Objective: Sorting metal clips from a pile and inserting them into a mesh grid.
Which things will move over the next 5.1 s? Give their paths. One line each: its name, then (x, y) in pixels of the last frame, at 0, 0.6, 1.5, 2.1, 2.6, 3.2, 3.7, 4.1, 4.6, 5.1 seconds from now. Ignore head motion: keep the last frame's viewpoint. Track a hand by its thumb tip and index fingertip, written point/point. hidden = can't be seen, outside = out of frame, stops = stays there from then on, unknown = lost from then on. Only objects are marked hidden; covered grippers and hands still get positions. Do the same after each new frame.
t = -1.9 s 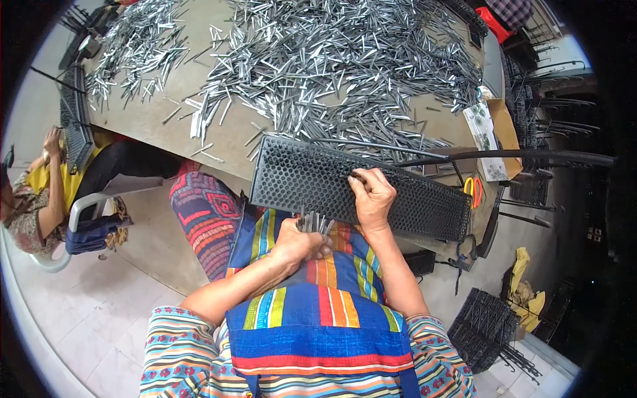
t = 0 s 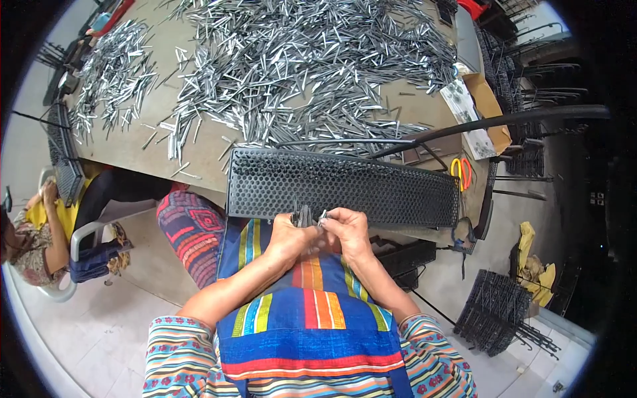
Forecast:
bundle of metal clips: (306, 219) (315, 223) (323, 217) (326, 211) (326, 212) (326, 232) (324, 223) (324, 215) stops
thin metal clip: (322, 218) (366, 189) hidden hidden hidden hidden hidden hidden hidden hidden
thin metal clip: hidden hidden hidden (342, 210) (349, 214) (381, 172) (373, 171) hidden hidden hidden
left hand: (322, 230)/(323, 228) (326, 237)/(327, 229) (336, 230)/(338, 223) (344, 224)/(346, 217) (341, 226)/(344, 220) (334, 249)/(338, 240) (333, 240)/(335, 230) (336, 228)/(338, 222) (335, 224)/(337, 220) (340, 225)/(342, 218)
right hand: (324, 219)/(322, 217) (374, 185)/(374, 181) (366, 177)/(367, 172) (345, 210)/(345, 208) (357, 202)/(356, 201) (383, 176)/(385, 172) (377, 176)/(379, 172) (376, 175)/(377, 170) (374, 174)/(376, 170) (343, 218)/(342, 216)

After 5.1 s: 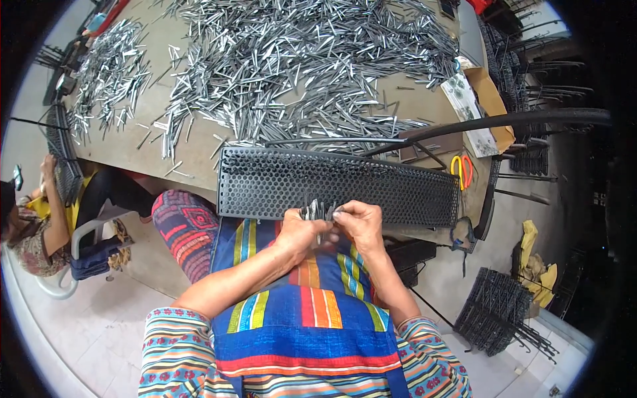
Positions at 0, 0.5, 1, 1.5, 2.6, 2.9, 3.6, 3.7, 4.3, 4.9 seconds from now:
bundle of metal clips: (317, 213) (315, 214) (312, 212) (307, 211) (311, 218) (314, 213) (314, 207) (316, 208) (320, 209) (323, 225)
thin metal clip: hidden hidden (329, 211) (328, 208) (351, 173) hidden hidden hidden hidden hidden
thin metal clip: hidden hidden hidden hidden hidden hidden (350, 195) (358, 182) hidden hidden
thin metal clip: hidden hidden hidden hidden hidden hidden hidden hidden (336, 206) (372, 172)
left hand: (330, 225)/(333, 218) (330, 223)/(333, 219) (325, 220)/(329, 216) (323, 217)/(324, 216) (325, 228)/(326, 225) (329, 223)/(330, 221) (330, 220)/(331, 212) (330, 222)/(332, 213) (337, 221)/(337, 215) (332, 238)/(335, 232)
right hand: (334, 218)/(333, 216) (334, 211)/(335, 210) (334, 207)/(333, 205) (332, 203)/(332, 203) (355, 176)/(356, 173) (348, 177)/(350, 172) (359, 187)/(362, 183) (365, 178)/(368, 175) (340, 205)/(339, 200) (372, 175)/(375, 174)

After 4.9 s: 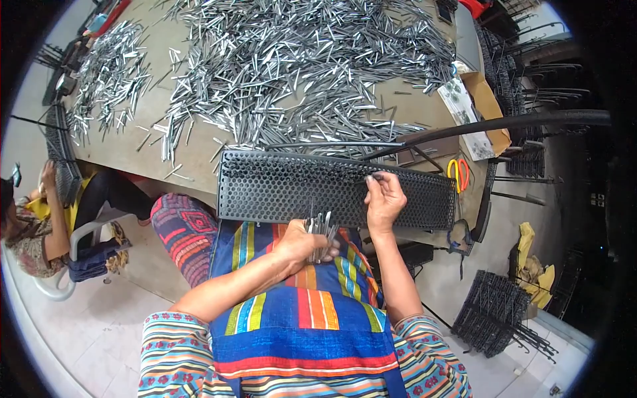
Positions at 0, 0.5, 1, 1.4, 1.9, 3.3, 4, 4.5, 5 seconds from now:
bundle of metal clips: (321, 228) (314, 221) (312, 223) (310, 224) (302, 225) (308, 221) (303, 218) stops
thin metal clip: hidden hidden hidden (326, 230) (324, 231) (367, 178) hidden hidden hidden
left hand: (331, 241)/(334, 235) (328, 234)/(328, 229) (331, 235)/(332, 230) (326, 235)/(328, 230) (319, 238)/(323, 231) (319, 235)/(322, 229) (316, 230)/(318, 226) stops
right hand: (370, 178)/(374, 178) (359, 187)/(361, 180) (330, 225)/(328, 224) (329, 226)/(328, 225) (330, 226)/(330, 226) (368, 182)/(371, 178) (362, 183)/(368, 171) (367, 189)/(369, 184) (361, 176)/(363, 171)

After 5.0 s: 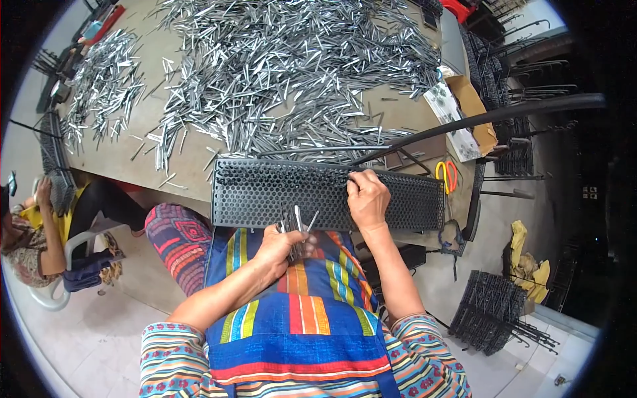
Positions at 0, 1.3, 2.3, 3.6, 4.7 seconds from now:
bundle of metal clips: (295, 224) (293, 219) (285, 218) (290, 221) (281, 218)
thin metal clip: hidden (317, 224) (310, 184) hidden hidden
thin metal clip: hidden hidden hidden (306, 222) (322, 187)
left hand: (306, 235)/(308, 232) (306, 235)/(309, 229) (298, 230)/(300, 228) (304, 235)/(309, 228) (290, 211)/(295, 210)
right hand: (352, 181)/(353, 176) (328, 211)/(329, 208) (316, 187)/(316, 181) (308, 216)/(307, 216) (328, 188)/(328, 183)

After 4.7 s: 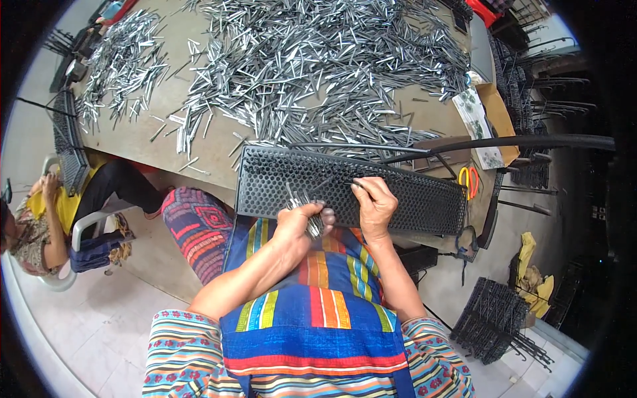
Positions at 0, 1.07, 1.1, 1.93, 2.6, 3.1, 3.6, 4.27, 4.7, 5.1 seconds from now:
bundle of metal clips: (307, 211) (294, 238) (291, 238) (291, 243) (281, 235) (296, 218) (313, 229) (320, 234) (317, 226) (321, 224)
thin metal clip: hidden hidden hidden hidden hidden hidden hidden (333, 234) (344, 226) (370, 184)
left hand: (317, 205)/(322, 204) (312, 250)/(314, 243) (311, 251)/(314, 243) (305, 254)/(310, 248) (295, 236)/(298, 231) (307, 213)/(309, 209) (324, 239)/(327, 234) (332, 246)/(336, 242) (328, 235)/(332, 233) (335, 233)/(335, 229)
right hand: (358, 185)/(358, 180) (305, 227)/(299, 222) (306, 229)/(301, 224) (320, 191)/(324, 190) (333, 186)/(336, 185) (324, 226)/(321, 222) (332, 236)/(331, 235) (338, 234)/(337, 232) (351, 221)/(351, 221) (373, 185)/(374, 183)

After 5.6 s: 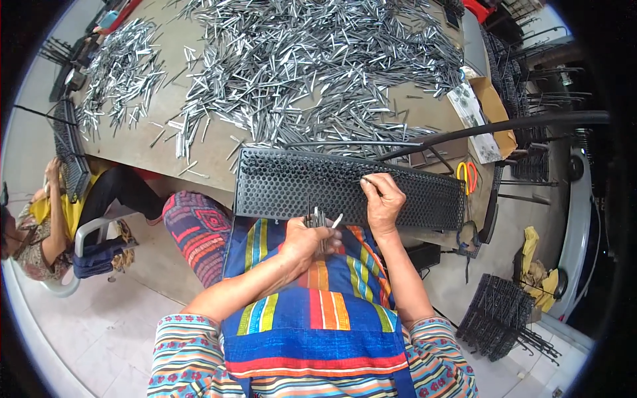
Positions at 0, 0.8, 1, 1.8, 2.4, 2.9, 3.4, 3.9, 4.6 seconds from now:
bundle of metal clips: (317, 220) (315, 217) (319, 217) (323, 242) (303, 228) (291, 224) (279, 221) (275, 225) (253, 222)
thin metal clip: hidden (332, 214) (330, 218) (368, 182) hidden hidden hidden hidden hidden
thin metal clip: hidden hidden hidden hidden hidden hidden (303, 226) (296, 221) (251, 168)
left hand: (332, 232)/(333, 226) (331, 222)/(335, 220) (333, 224)/(337, 222) (327, 257)/(334, 247) (312, 239)/(315, 233) (304, 232)/(307, 228) (290, 226)/(293, 226) (288, 232)/(289, 230) (268, 229)/(269, 221)
right hand: (366, 181)/(368, 178) (336, 216)/(334, 215) (335, 218)/(334, 217) (378, 184)/(381, 180) (349, 205)/(349, 200) (310, 221)/(310, 219) (309, 209)/(307, 203) (296, 209)/(297, 209) (255, 169)/(255, 165)

